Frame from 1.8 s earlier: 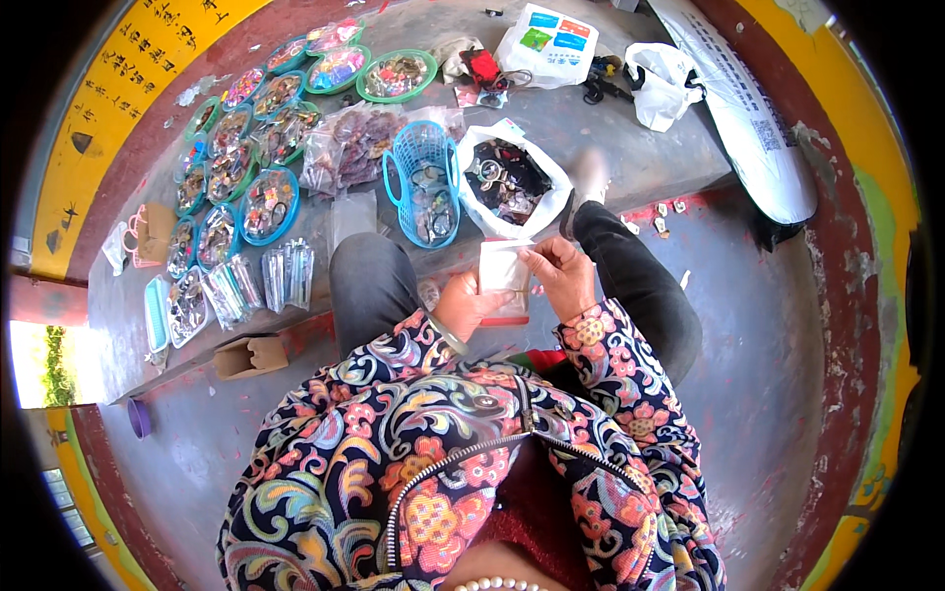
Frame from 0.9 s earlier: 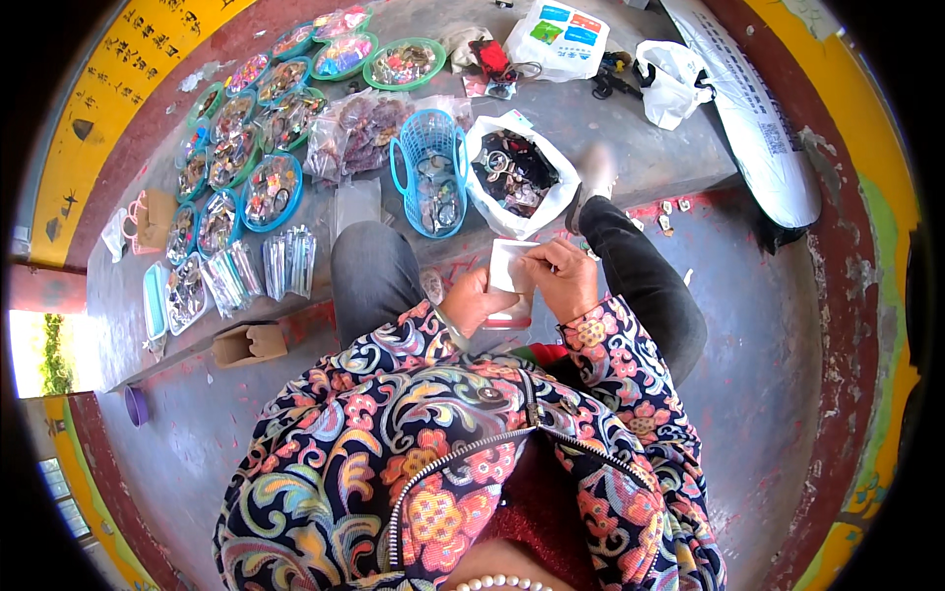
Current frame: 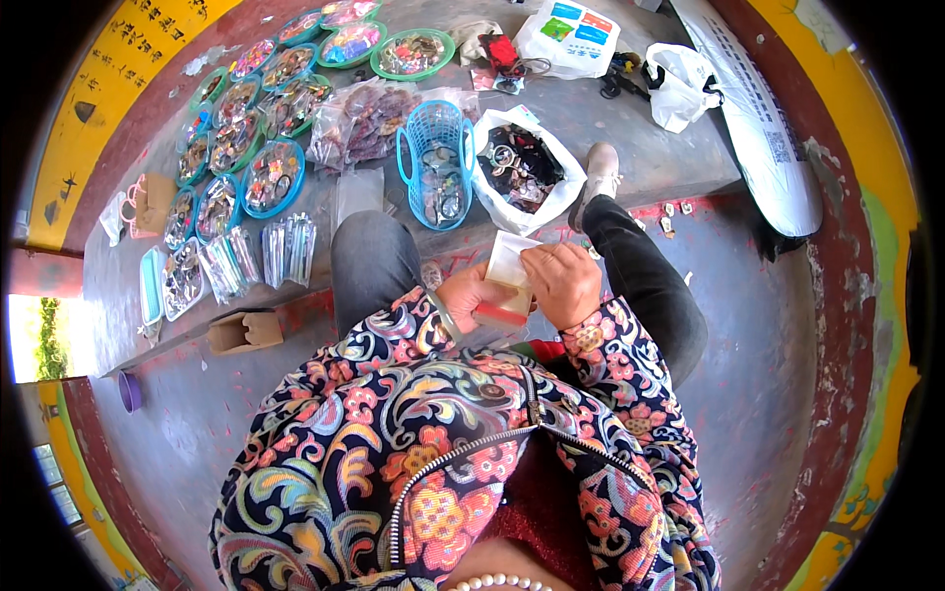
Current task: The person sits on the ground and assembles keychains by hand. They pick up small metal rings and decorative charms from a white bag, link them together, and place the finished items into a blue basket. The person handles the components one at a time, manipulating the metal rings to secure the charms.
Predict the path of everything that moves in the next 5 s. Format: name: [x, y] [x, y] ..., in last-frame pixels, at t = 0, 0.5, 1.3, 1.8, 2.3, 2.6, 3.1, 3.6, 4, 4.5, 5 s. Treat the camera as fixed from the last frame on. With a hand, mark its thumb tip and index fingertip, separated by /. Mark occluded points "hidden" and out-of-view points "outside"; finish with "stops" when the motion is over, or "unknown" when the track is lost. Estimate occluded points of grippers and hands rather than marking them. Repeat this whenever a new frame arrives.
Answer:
stack of clear plastic bags with red strip: [509, 276] [510, 277] [505, 278] [508, 279] [495, 275] [418, 223] [352, 224] [357, 197] stops
single clear plastic bag with red strip: hidden hidden hidden hidden [540, 256] [570, 222] [542, 245] [521, 258] [517, 272] [517, 232] [515, 258]
left hand: [511, 292]/[523, 268] [513, 297]/[525, 271] [510, 288]/[525, 275] [510, 308]/[525, 267] [495, 305]/[514, 269] [424, 250]/[438, 218] [355, 236]/[351, 231] [353, 183]/[354, 171] [501, 257]/[516, 234] [495, 242]/[501, 249] [495, 252]/[504, 251]
right hand: [532, 270]/[530, 253] [533, 262]/[536, 254] [527, 281]/[520, 270] [542, 250]/[544, 246] [550, 241]/[548, 241] [589, 224]/[584, 225] [567, 230]/[562, 237] [554, 236]/[546, 243] [546, 243]/[541, 252] [553, 241]/[533, 246] [528, 269]/[525, 266]

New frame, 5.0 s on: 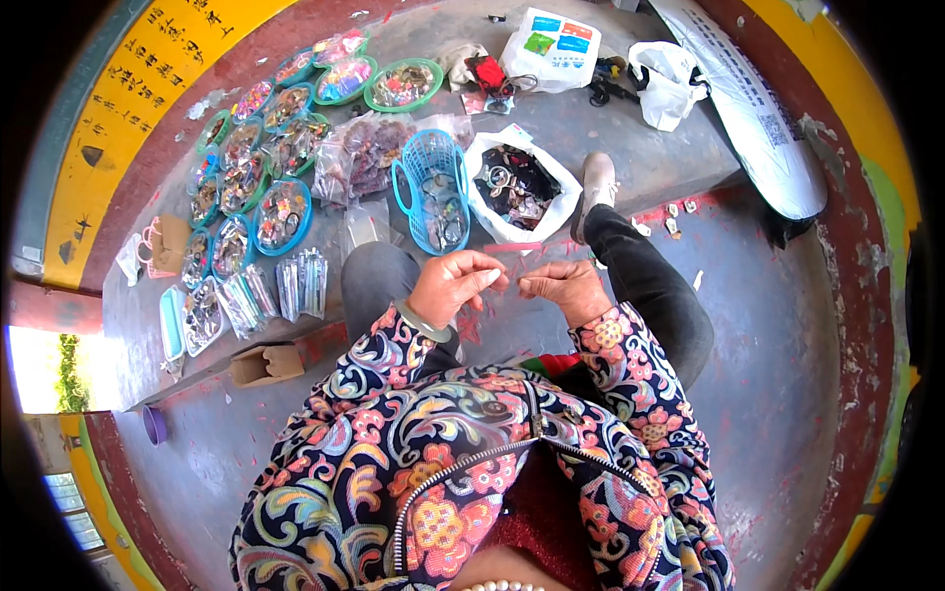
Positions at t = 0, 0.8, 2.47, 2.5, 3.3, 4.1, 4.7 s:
single clear plastic bag with red strip: [511, 276] [522, 263] [510, 289] [510, 289] [494, 289] [523, 293] [503, 275]
left hand: [490, 272]/[499, 271] [477, 256]/[498, 253] [503, 285]/[502, 284] [502, 284]/[500, 284] [497, 297]/[493, 287] [513, 294]/[514, 287] [487, 273]/[494, 270]
right hand: [524, 285]/[522, 283] [545, 279]/[542, 269] [533, 267]/[519, 277] [533, 267]/[519, 276] [514, 313]/[504, 297] [520, 317]/[518, 310] [529, 275]/[519, 272]

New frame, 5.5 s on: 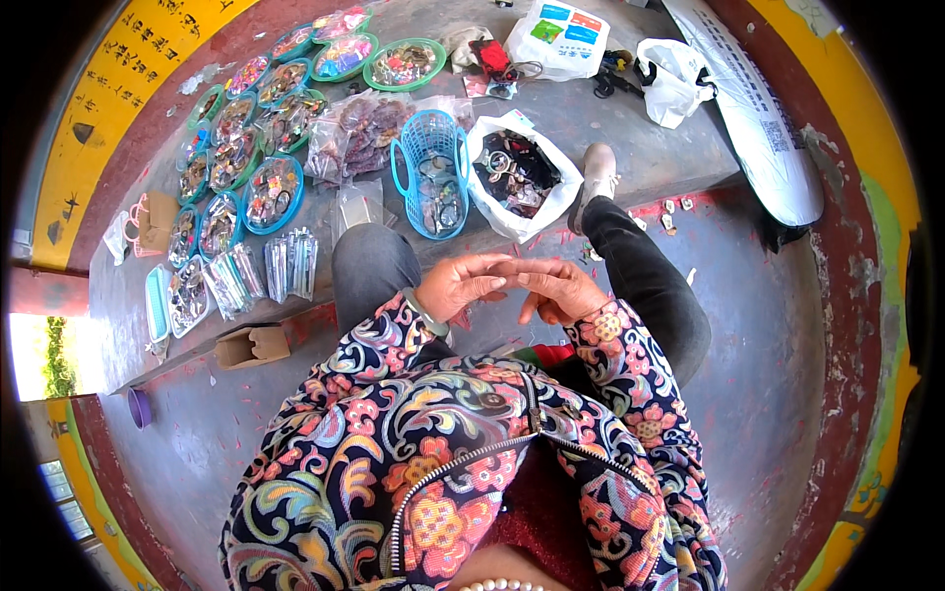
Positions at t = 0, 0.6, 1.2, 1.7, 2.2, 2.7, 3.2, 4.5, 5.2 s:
single clear plastic bag with red strip: [505, 272] [499, 270] [504, 275] [495, 268] [510, 259] [484, 258] [478, 258] [488, 262] [494, 262]
left hand: [495, 278]/[509, 257] [482, 267]/[499, 257] [488, 274]/[509, 263] [479, 268]/[497, 252] [494, 273]/[502, 250] [477, 254]/[488, 253] [479, 260]/[485, 256] [489, 267]/[491, 269] [492, 267]/[495, 271]
right hand: [523, 274]/[506, 276] [524, 277]/[505, 264] [522, 278]/[503, 276] [523, 279]/[507, 274] [520, 280]/[515, 271] [496, 285]/[492, 277] [529, 184]/[529, 182] [548, 166]/[550, 167] [553, 135]/[543, 138]

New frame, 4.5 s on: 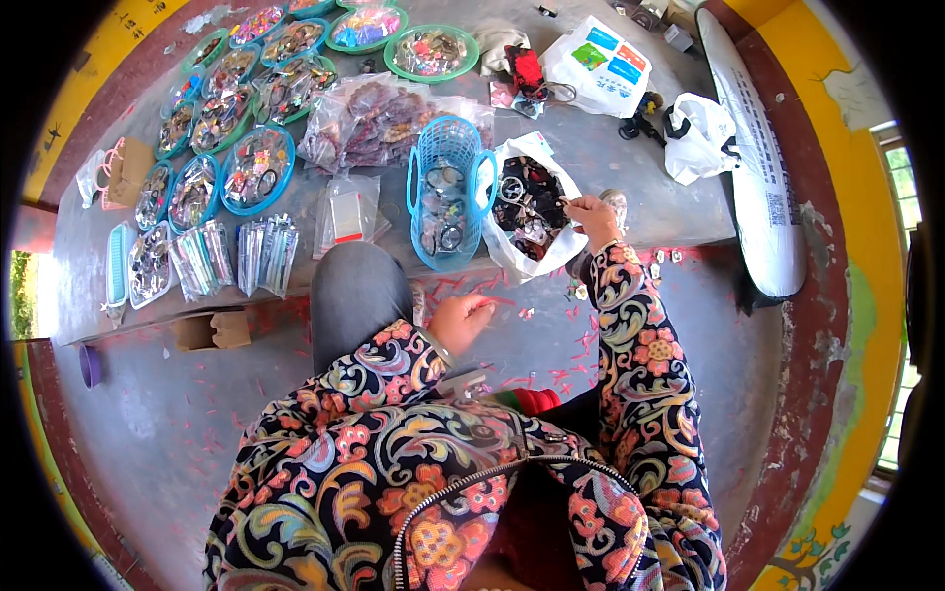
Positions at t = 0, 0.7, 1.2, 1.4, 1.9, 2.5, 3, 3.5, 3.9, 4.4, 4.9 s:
single clear plastic bag with red strip: [490, 303] [494, 302] [513, 299] [500, 298] [487, 298] [517, 206] [533, 215] [553, 261] [553, 280] [556, 294] [558, 311]
copper-colored looped metal clip: hidden [578, 215] [542, 277] [535, 291] [530, 300] [614, 272] [613, 255] [599, 269] [586, 287] [585, 295] [575, 319]
left hand: [491, 309]/[491, 310] [492, 307]/[493, 310] [516, 302]/[529, 297] [501, 294]/[513, 287] [450, 274]/[466, 261] [516, 202]/[522, 201] [534, 205]/[534, 204] [549, 252]/[548, 252] [551, 280]/[553, 275] [552, 286]/[559, 280] [563, 305]/[571, 306]
right hand: [566, 208]/[567, 208] [592, 189]/[580, 189] [555, 256]/[545, 249] [550, 267]/[536, 257] [541, 316]/[530, 285] [636, 267]/[614, 253] [634, 271]/[615, 263] [621, 284]/[623, 274] [613, 288]/[614, 285] [607, 295]/[611, 290] [593, 319]/[593, 308]

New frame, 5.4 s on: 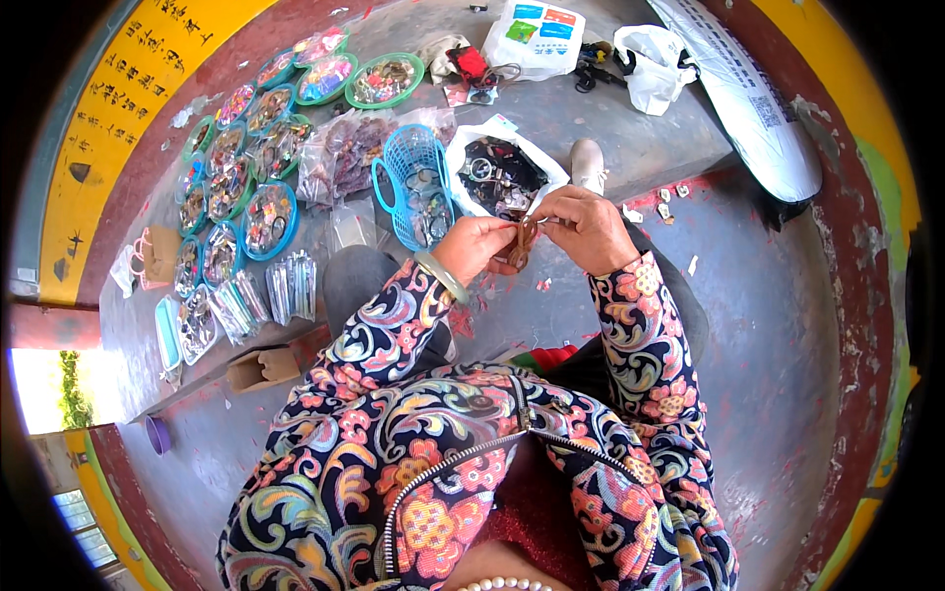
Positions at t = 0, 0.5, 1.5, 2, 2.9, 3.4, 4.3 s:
single clear plastic bag with red strip: [518, 248] [512, 250] [496, 222] [512, 234] [521, 219] [526, 221] [510, 230]
copper-colored looped metal clip: [521, 244] [514, 258] [502, 236] [515, 249] [524, 227] [525, 236] [509, 243]
left hand: [513, 228]/[528, 237] [510, 223]/[527, 233] [472, 196]/[493, 193] [497, 209]/[514, 206] [515, 253]/[524, 250] [518, 264]/[526, 257] [498, 226]/[508, 217]
right hand: [549, 228]/[541, 218] [551, 234]/[533, 228] [536, 216]/[530, 207] [520, 224]/[515, 226] [546, 200]/[532, 207] [538, 203]/[530, 204] [520, 215]/[511, 212]

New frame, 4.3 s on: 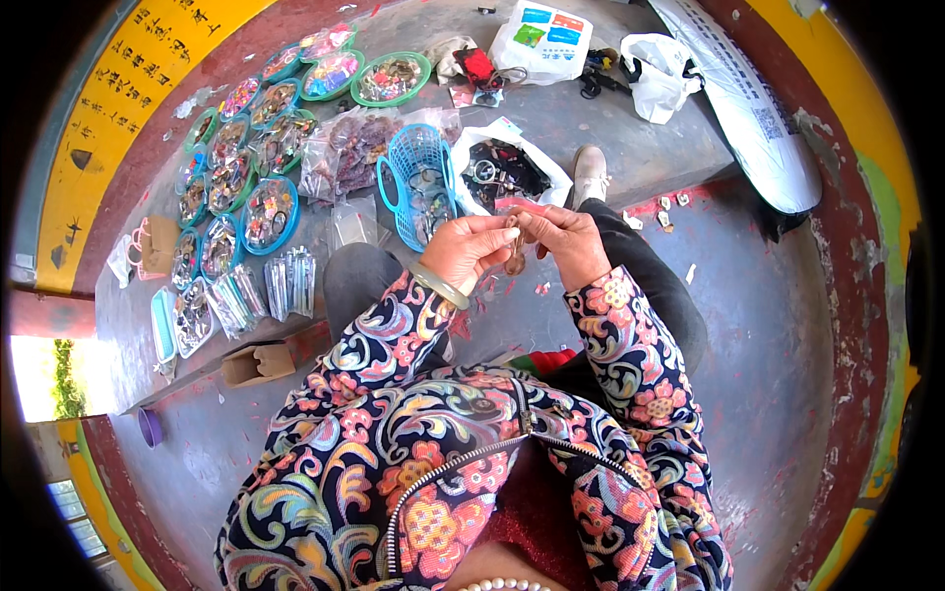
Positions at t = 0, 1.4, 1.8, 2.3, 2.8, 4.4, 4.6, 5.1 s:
left hand: [504, 229]/[514, 221] [489, 214]/[506, 212] [484, 218]/[498, 214] [485, 219]/[498, 216] [490, 222]/[503, 218] [503, 237]/[513, 228] [504, 247]/[513, 232] [501, 249]/[511, 238]
right hand: [525, 219]/[517, 216] [533, 215]/[529, 214] [533, 216]/[528, 214] [535, 216]/[528, 214] [532, 217]/[526, 216] [525, 239]/[519, 226] [523, 242]/[518, 231] [521, 243]/[519, 237]

